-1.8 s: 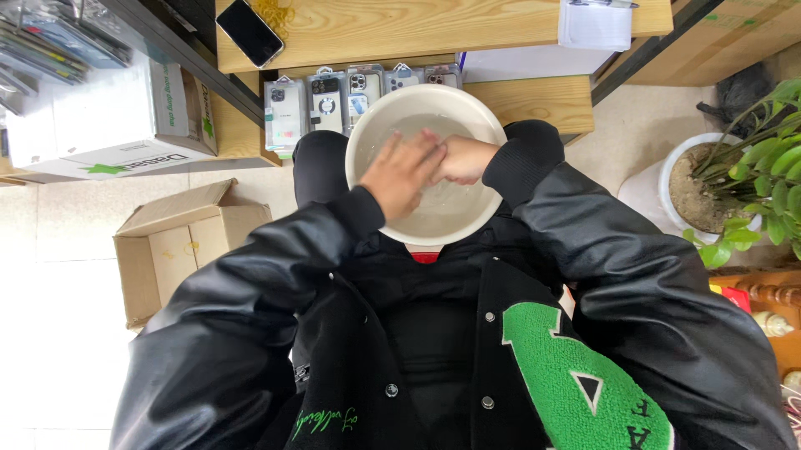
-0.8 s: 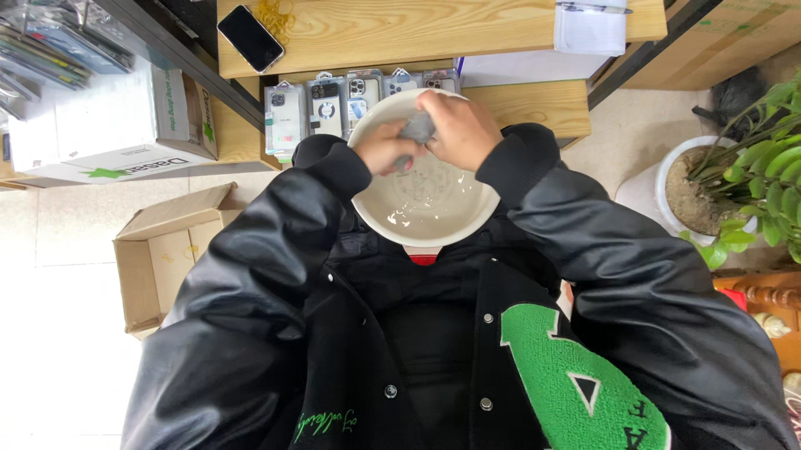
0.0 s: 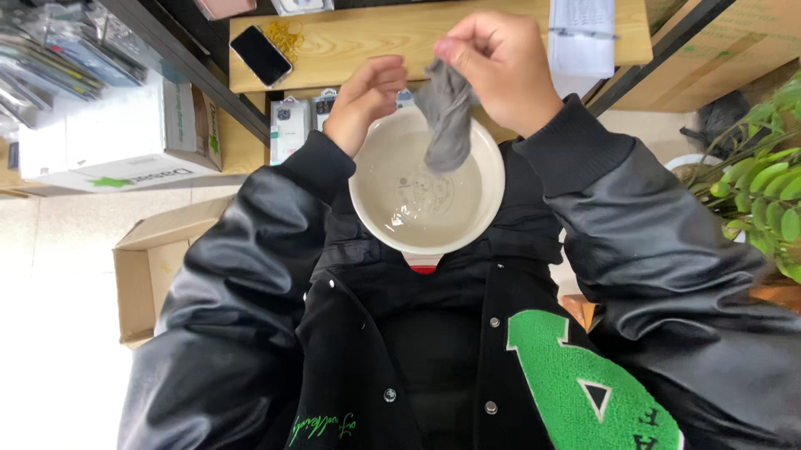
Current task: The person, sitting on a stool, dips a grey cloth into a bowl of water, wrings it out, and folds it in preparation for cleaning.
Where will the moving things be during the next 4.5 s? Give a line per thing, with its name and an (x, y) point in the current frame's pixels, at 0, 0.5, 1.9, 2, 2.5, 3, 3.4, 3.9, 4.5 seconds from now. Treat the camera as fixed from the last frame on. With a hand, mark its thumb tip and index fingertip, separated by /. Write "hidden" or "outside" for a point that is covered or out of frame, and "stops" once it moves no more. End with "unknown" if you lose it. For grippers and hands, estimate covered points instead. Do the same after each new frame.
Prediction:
grey cloth: (446, 115) (468, 100) (424, 121) (424, 117) (424, 94) (423, 134) (440, 127) (418, 138) (460, 55)
left hand: (387, 104)/(403, 68) (450, 130)/(449, 136) (434, 124)/(434, 64) (438, 122)/(438, 64) (449, 156)/(445, 142) (392, 102)/(392, 23) (441, 154)/(436, 130) (401, 130)/(396, 137) (383, 147)/(378, 134)
right hand: (439, 48)/(442, 61) outside/(484, 2) (446, 94)/(420, 80) (444, 105)/(418, 94) (421, 98)/(399, 104) (421, 127)/(397, 108) (437, 107)/(427, 72) (478, 79)/(481, 84) (466, 25)/(479, 21)

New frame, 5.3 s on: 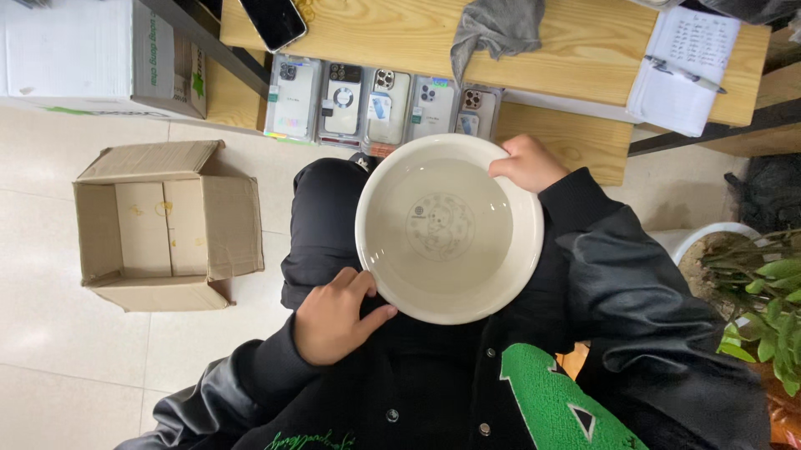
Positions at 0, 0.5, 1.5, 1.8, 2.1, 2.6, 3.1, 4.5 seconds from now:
white plastic bowl: (448, 229) (455, 213) (671, 208) (625, 244) (592, 251) (586, 243) (593, 209) (593, 209)
left hand: (392, 317)/(369, 306) (390, 293)/(378, 275) (338, 161)/(332, 154) (405, 213)/(404, 204) (424, 223)/(427, 213) (421, 222)/(424, 215) (411, 229)/(413, 222) (250, 301)/(252, 303)
right hand: (487, 179)/(506, 180) (520, 181)/(532, 180) (684, 290)/(699, 280) (641, 309)/(651, 295) (593, 297)/(602, 302) (572, 278)/(573, 285) (577, 266)/(568, 266) (653, 379)/(640, 364)

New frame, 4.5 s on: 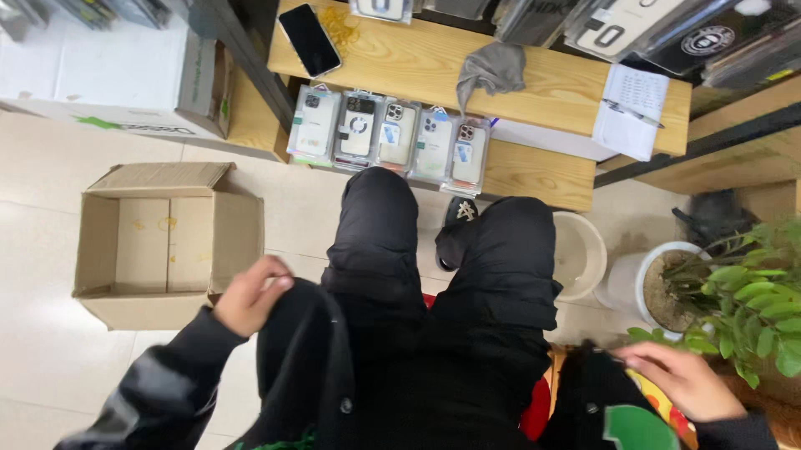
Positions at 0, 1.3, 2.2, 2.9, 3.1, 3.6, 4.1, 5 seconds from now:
open brown cardboard box: (166, 244) (149, 232) (216, 226) (203, 193) stops
small bunch of yellow rubber bands: (166, 225) (166, 225) (166, 225) (166, 225) (166, 225) (166, 225) (266, 240) (244, 234)
left hand: (285, 286)/(285, 290) (247, 268)/(238, 265) (328, 286)/(309, 275) (285, 276)/(279, 274) (262, 271)/(254, 267) (252, 277)/(249, 274) (250, 231)/(254, 228) (236, 230)/(237, 225)
right hand: (637, 368)/(624, 357) (416, 236)/(409, 204) (386, 281)/(377, 252) (390, 290)/(383, 265) (392, 292)/(385, 267) (385, 294)/(378, 271) stops

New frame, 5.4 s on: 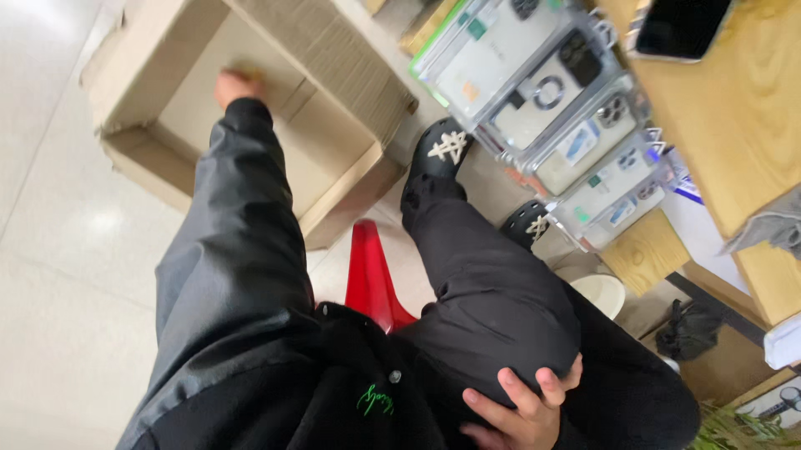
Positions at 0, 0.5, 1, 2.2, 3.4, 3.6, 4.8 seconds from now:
grey cloth: (773, 228) (773, 228) (773, 228) (773, 228) (773, 228) (773, 228) outside
small bunch of yellow rubber bands: (254, 77) (352, 120) outside hidden hidden hidden hidden
left hand: (264, 69)/(243, 66) (358, 126)/(355, 128) outside (724, 22)/outside (645, 349)/(601, 336) (773, 420)/(746, 360) (652, 308)/(659, 269)
right hand: (464, 439)/(464, 403) (461, 447)/(457, 401) (485, 431)/(503, 402) (489, 427)/(507, 407) (622, 383)/(617, 353) (670, 406)/(665, 386) (780, 271)/outside

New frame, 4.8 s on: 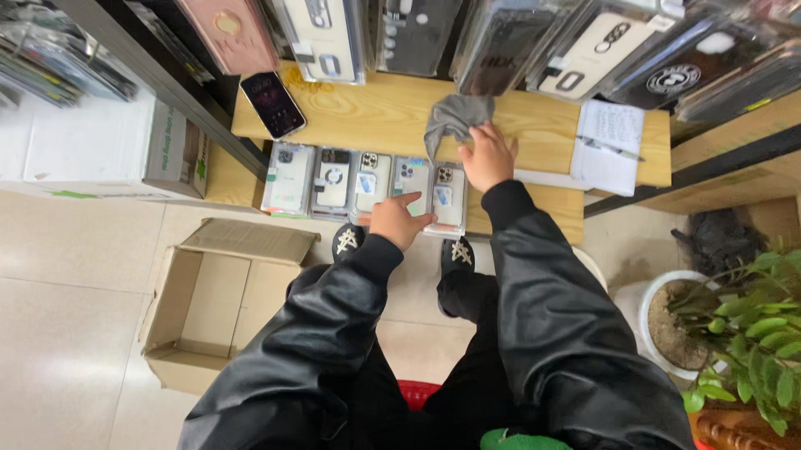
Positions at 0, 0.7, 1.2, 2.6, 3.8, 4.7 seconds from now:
grey cloth: (458, 119) (460, 168) (423, 209) (440, 185) (435, 212) (427, 193)
left hand: (434, 216)/(422, 197) (445, 206)/(422, 163) (400, 184)/(401, 198) (365, 150)/(354, 129) (445, 200)/(440, 195) (403, 194)/(400, 166)
right hand: (460, 149)/(467, 129) (480, 171)/(480, 162) (460, 225)/(458, 197) (520, 176)/(520, 173) (456, 208)/(457, 190) (461, 196)/(461, 188)

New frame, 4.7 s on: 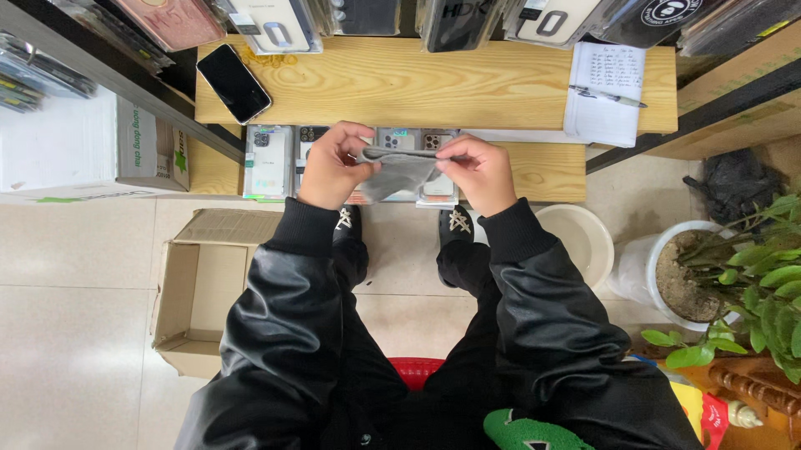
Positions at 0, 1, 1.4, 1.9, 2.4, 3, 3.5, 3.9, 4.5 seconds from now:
grey cloth: (400, 171) (410, 179) (406, 186) (390, 180) (373, 155) (394, 144) (401, 137) (378, 148) (380, 146)
left hand: (378, 173)/(371, 144) (414, 189)/(416, 172) (412, 179)/(408, 171) (372, 161)/(368, 148) (314, 127)/(307, 117) (304, 122)/(301, 117) (301, 119)/(299, 120) (300, 117)/(294, 121) (307, 134)/(301, 136)
right hand: (440, 171)/(438, 162) (417, 190)/(421, 179) (416, 189)/(424, 186) (434, 194)/(432, 184) (452, 177)/(449, 168) (480, 155)/(478, 140) (495, 137)/(504, 125) (446, 158)/(449, 150) (445, 143)/(449, 132)

